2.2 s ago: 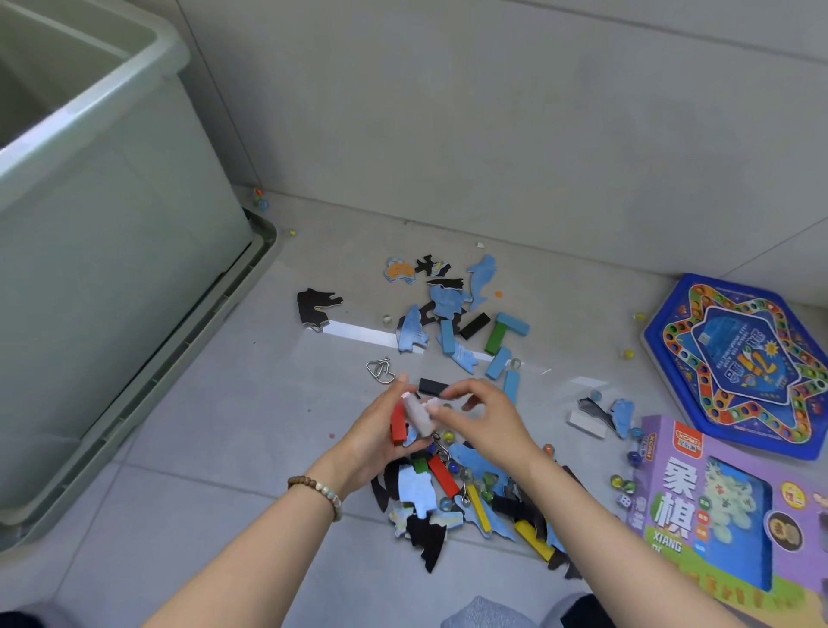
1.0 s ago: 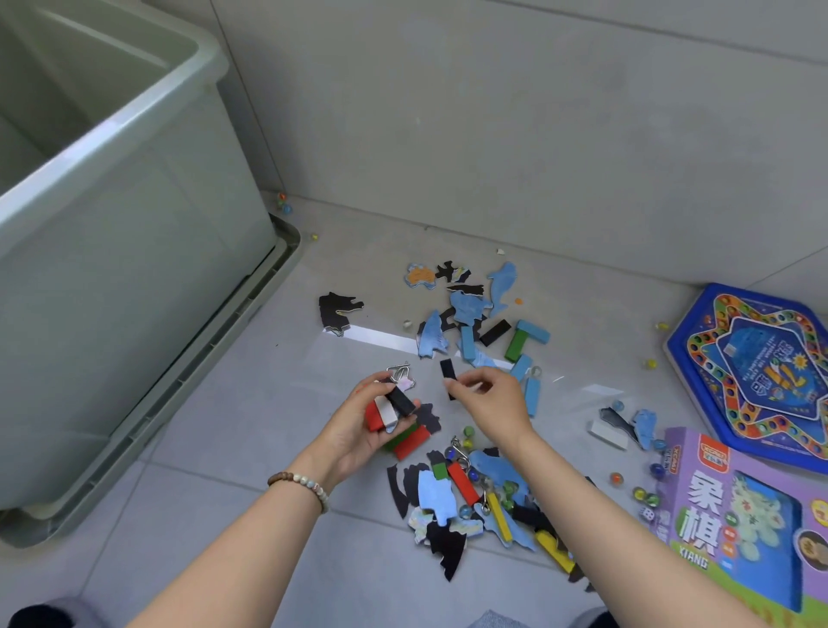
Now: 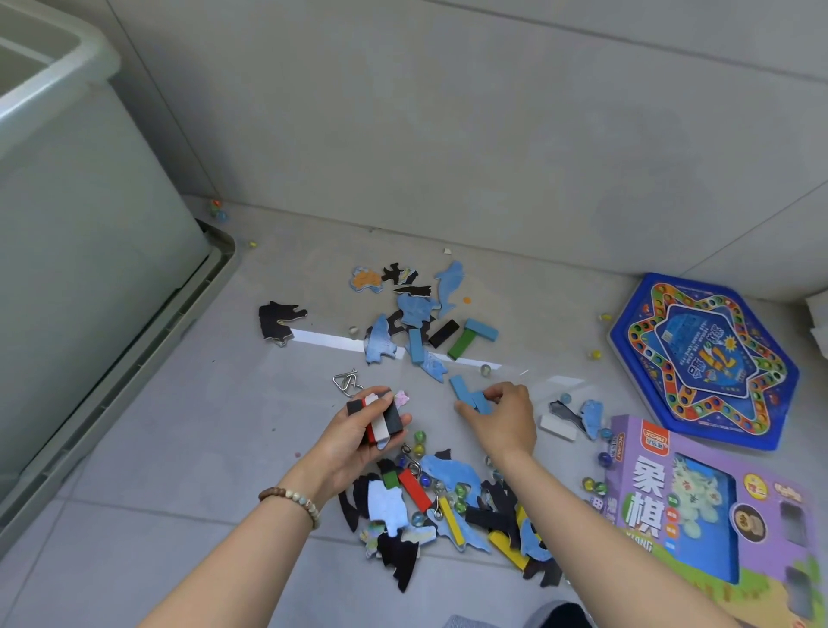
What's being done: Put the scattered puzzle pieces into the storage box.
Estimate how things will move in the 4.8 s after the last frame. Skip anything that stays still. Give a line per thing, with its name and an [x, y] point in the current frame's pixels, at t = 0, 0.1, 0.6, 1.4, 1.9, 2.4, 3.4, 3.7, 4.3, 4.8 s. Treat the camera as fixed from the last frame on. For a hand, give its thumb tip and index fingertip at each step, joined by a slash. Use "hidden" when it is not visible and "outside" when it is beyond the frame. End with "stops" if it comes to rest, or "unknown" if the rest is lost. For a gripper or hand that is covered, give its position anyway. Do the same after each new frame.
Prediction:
bunch of red, white and black blocks: [373, 422] [375, 425] [393, 428] [315, 485] [313, 473] [309, 466] [311, 476] [312, 478] [291, 466] [314, 464]
black wooden block: [358, 413] [360, 416] [384, 425] hidden hidden hidden hidden hidden hidden hidden
black wooden block: [391, 416] [393, 418] [373, 440] [339, 476] [335, 460] [332, 454] [334, 465] [334, 465] [314, 451] [336, 453]
pair of light blue blocks: [470, 395] [469, 397] [407, 410] [320, 483] [314, 467] [312, 461] [314, 473] [314, 473] [292, 461] [317, 458]
handful of marbles and metal rings: hidden hidden hidden [409, 451] [399, 424] [401, 433] [410, 424] [411, 423] [384, 454] [419, 431]
left hand: [392, 398]/[394, 392] [394, 396]/[396, 394] [392, 371]/[419, 385] [339, 453]/[341, 450] [333, 436]/[335, 433] [328, 430]/[331, 428] [332, 443]/[332, 442] [333, 442]/[334, 441] [309, 432]/[310, 431] [332, 429]/[337, 426]
right hand: [459, 398]/[482, 392] [459, 400]/[483, 394] [422, 393]/[440, 386] [402, 462]/[413, 436] [398, 427]/[392, 408] [395, 420]/[394, 420] [414, 404]/[410, 391] [406, 398]/[398, 410] [364, 458]/[375, 455] [420, 426]/[428, 419]

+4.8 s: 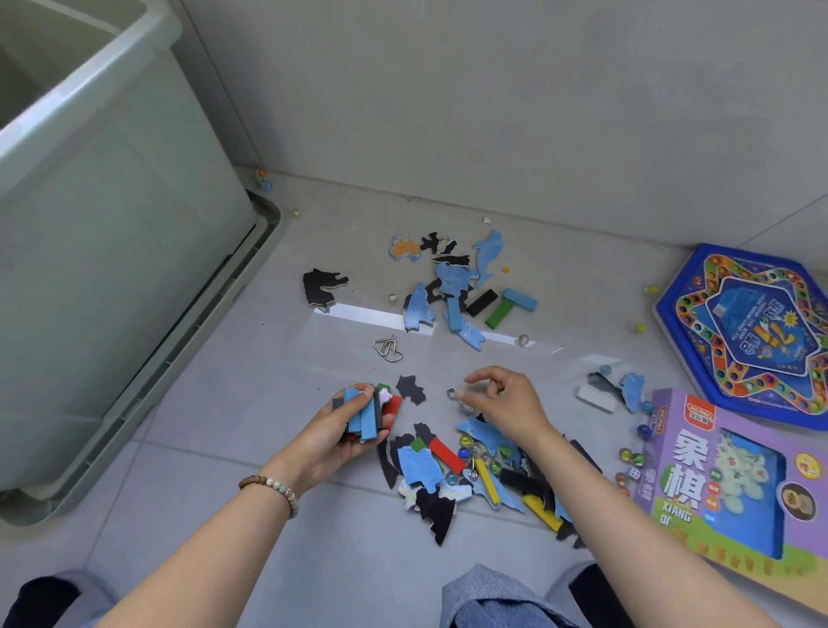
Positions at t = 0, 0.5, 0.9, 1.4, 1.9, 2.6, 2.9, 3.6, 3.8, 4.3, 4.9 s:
bunch of red, white and black blocks: [357, 421] [357, 421] [383, 390] [415, 352] [433, 369] [444, 399] [443, 401] outside outside hidden hidden
black wooden block: [378, 412] [378, 412] [404, 380] [437, 345] [456, 362] [467, 393] [465, 394] outside hidden hidden hidden
pair of light blue blocks: [362, 413] [362, 416] [388, 386] [421, 348] [441, 365] [452, 394] [450, 395] outside outside hidden hidden
handful of marbles and metal rings: [457, 395] [447, 391] [526, 356] [552, 341] [578, 374] [556, 426] [555, 423] [241, 187] outside hidden hidden
left hand: [374, 389]/[378, 387] [375, 391]/[378, 390] [399, 361]/[402, 361] [436, 325]/[437, 322] [456, 342]/[456, 339] [468, 373]/[467, 371] [467, 374]/[465, 371] outside outside outside outside
right hand: [458, 390]/[466, 384] [438, 390]/[449, 393] [528, 319]/[520, 352] [519, 333]/[525, 331] [568, 336]/[563, 362] [521, 423]/[521, 411] [528, 419]/[527, 408] [208, 132]/[182, 144] outside outside [674, 324]/[670, 201]

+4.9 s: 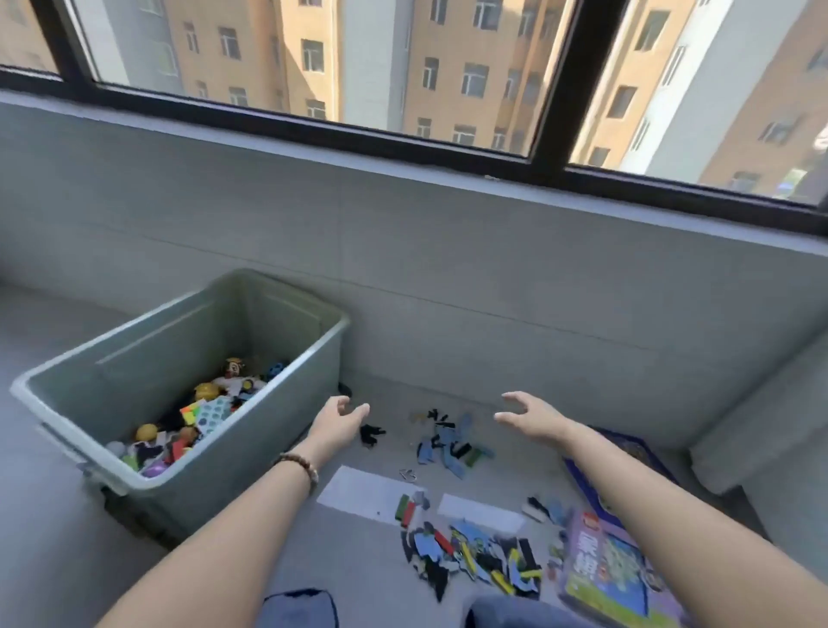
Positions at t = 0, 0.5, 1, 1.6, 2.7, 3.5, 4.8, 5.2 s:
small blue dolphin puzzle piece: [522, 576] [522, 576] [522, 576] [523, 581] [461, 555] [466, 561] [441, 566] [439, 558]
yellow wooden block: [471, 560] [471, 560] [474, 562] [479, 566] [444, 537] [452, 555] [425, 551] [423, 543]
black block and black puzzle piece: [493, 564] [493, 564] [493, 564] [493, 564] [490, 563] [473, 550] [432, 540] [429, 532]
bunch of yellow blocks with blue piece: hidden hidden [511, 561] [511, 561] [511, 561] hidden [481, 563] [494, 556]
left hand: [367, 404]/[348, 399] [475, 494]/[449, 484] [493, 550]/[483, 539] [495, 568]/[492, 551] [465, 527]/[471, 532] [467, 522]/[479, 532] [442, 539]/[449, 534] [443, 535]/[447, 527]
right hand: [493, 412]/[500, 395] [565, 555]/[573, 540] [521, 583]/[541, 558] [514, 585]/[528, 571] [495, 566]/[508, 566] [481, 538]/[485, 539] [472, 567]/[482, 543] [482, 554]/[486, 541]

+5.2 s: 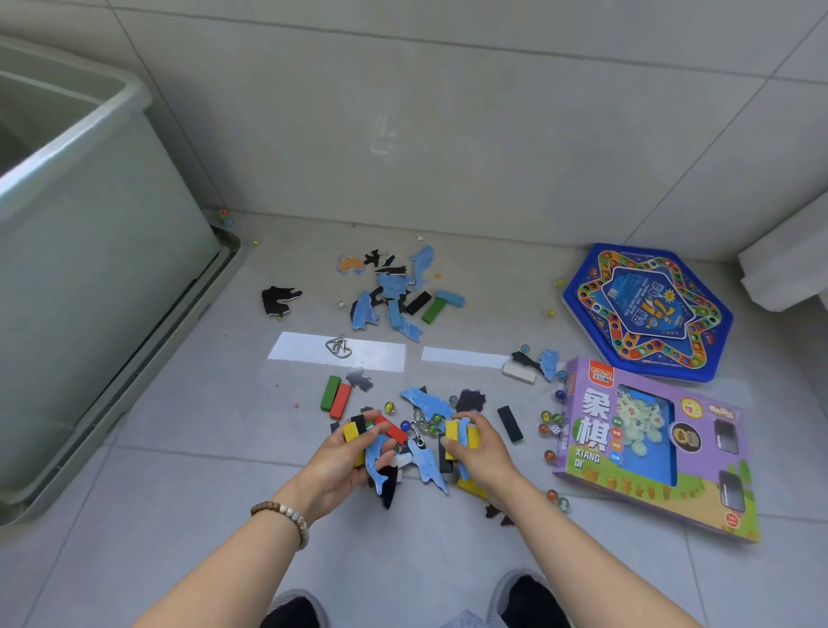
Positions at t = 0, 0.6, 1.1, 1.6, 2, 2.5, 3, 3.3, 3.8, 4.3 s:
small blue dolphin puzzle piece: [375, 460] outside hidden hidden hidden hidden hidden hidden hidden hidden
yellow wooden block: [353, 440] outside hidden hidden hidden hidden hidden hidden hidden hidden
black block and black puzzle piece: [361, 425] outside hidden hidden hidden hidden hidden hidden hidden hidden
bunch of yellow blocks with blue piece: [462, 435] [60, 139] hidden hidden hidden hidden hidden hidden hidden hidden
pair of green and red blocks: [335, 398] [335, 398] [335, 398] [335, 398] [335, 398] [340, 395] [326, 398] [332, 409] [375, 411] [341, 423]
handful of glass marbles: hidden hidden hidden hidden [429, 423] [429, 423] [426, 422] [433, 433] [454, 421] [458, 446]
left hand: [379, 429]/[386, 415] outside outside [182, 276]/[173, 242] [333, 386]/[307, 373] [343, 402]/[322, 387] [331, 394]/[339, 403] [340, 402]/[346, 412] [386, 418]/[388, 402] [376, 410]/[352, 429]
right hand: [442, 439]/[449, 420] outside outside [367, 287]/[379, 247] [416, 376]/[419, 357] [421, 415]/[424, 393] [421, 428]/[415, 412] [424, 436]/[421, 424] [443, 424]/[438, 417] [424, 443]/[430, 440]

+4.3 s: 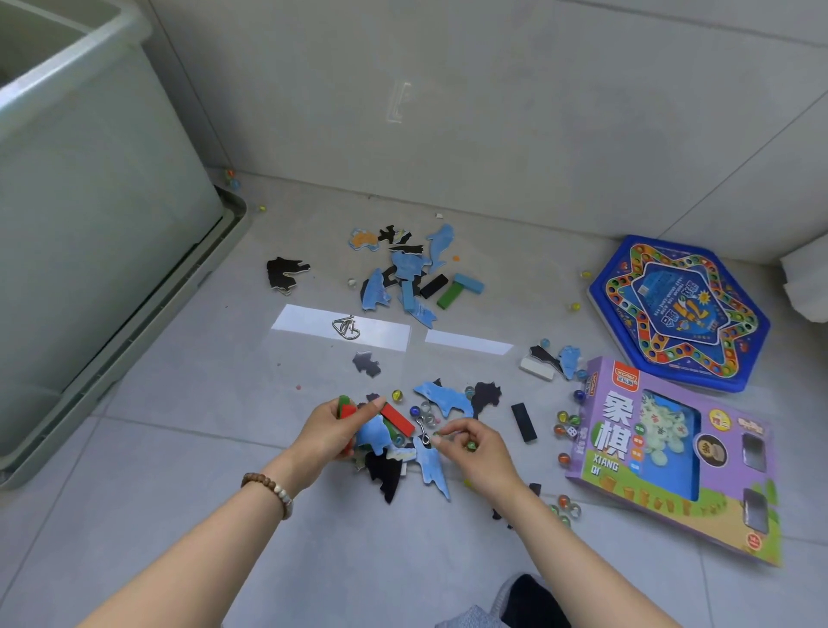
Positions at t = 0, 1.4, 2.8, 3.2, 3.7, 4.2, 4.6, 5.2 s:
pair of green and red blocks: [345, 410] [362, 358] [345, 385] [372, 395] [532, 429] [554, 445] [485, 320] outside
handful of glass marbles: [470, 444] [482, 395] [446, 407] [462, 403] [642, 438] [671, 458] [626, 391] hidden
left hand: [384, 399]/[357, 417] [382, 361]/[387, 359] [374, 363]/[372, 391] [397, 384]/[412, 392] [562, 440]/[562, 426] [572, 456]/[566, 453] [518, 310]/[505, 340] outside
right hand: [433, 437]/[439, 434] [473, 374]/[470, 386] [417, 407]/[419, 396] [459, 387]/[454, 401] [642, 394]/[617, 412] [669, 411]/[651, 435] [616, 344]/[630, 391] outside

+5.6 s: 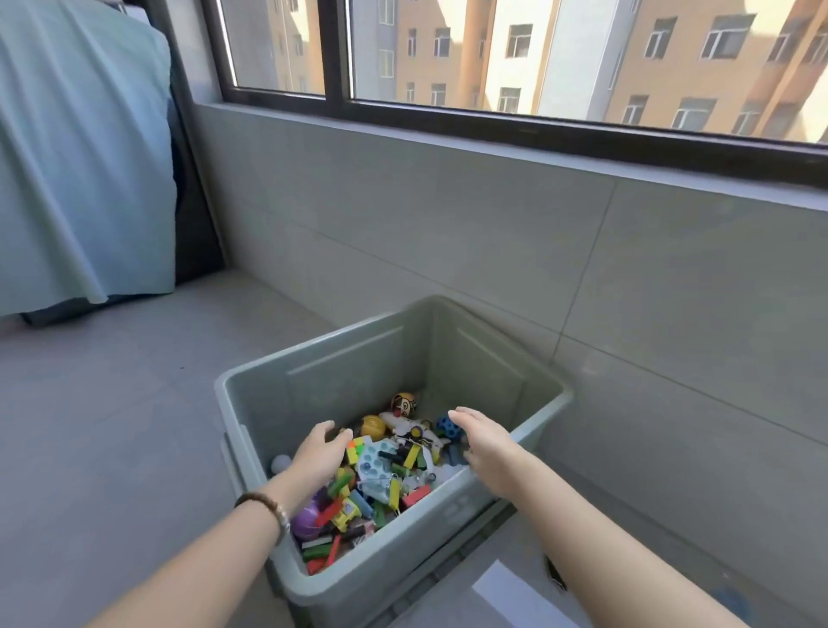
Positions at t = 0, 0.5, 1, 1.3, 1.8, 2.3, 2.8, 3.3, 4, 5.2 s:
left hand: [350, 427]/[333, 417] [568, 490]/[551, 454] outside outside outside outside outside outside outside outside
right hand: [452, 414]/[455, 406] [702, 558]/[703, 520] outside outside outside outside outside outside outside outside

